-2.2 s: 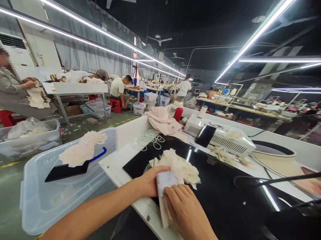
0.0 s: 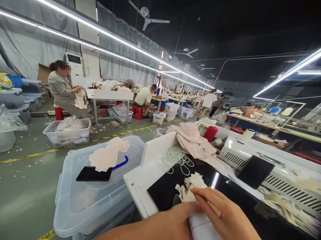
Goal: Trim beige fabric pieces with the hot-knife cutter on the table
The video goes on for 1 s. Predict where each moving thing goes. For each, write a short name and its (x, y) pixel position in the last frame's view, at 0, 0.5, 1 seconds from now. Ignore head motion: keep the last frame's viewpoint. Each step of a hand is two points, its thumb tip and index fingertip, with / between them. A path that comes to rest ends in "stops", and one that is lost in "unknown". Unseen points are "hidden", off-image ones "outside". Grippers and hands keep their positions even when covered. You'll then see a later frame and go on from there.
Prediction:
stack of beige fabric pieces: (197, 200) (204, 208) (208, 219)
white paper slip: (203, 227) (198, 230) (214, 239)
left hand: (211, 209)/(215, 212) (206, 209)/(209, 216) (209, 216)/(213, 222)

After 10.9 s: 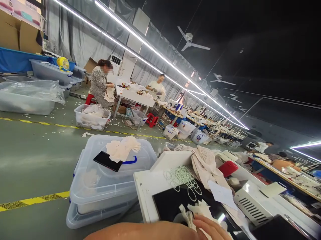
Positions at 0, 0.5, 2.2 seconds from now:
stack of beige fabric pieces: (205, 219) outside outside
left hand: (206, 214)/(206, 212) outside outside

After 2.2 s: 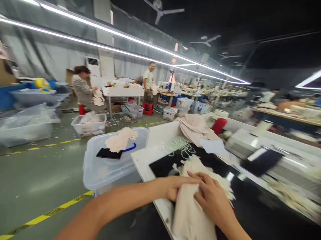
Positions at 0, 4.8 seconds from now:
stack of beige fabric pieces: (197, 197) (178, 154)
right hand: (197, 191)/(186, 173) (205, 179)/(200, 178)

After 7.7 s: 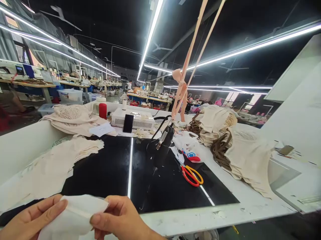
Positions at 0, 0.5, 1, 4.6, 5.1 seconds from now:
single beige fabric piece: (75, 217) (84, 223) (94, 221) (112, 188) hidden
right hand: (87, 226)/(92, 223) (110, 211)/(113, 222) (118, 204)/(111, 217) unknown

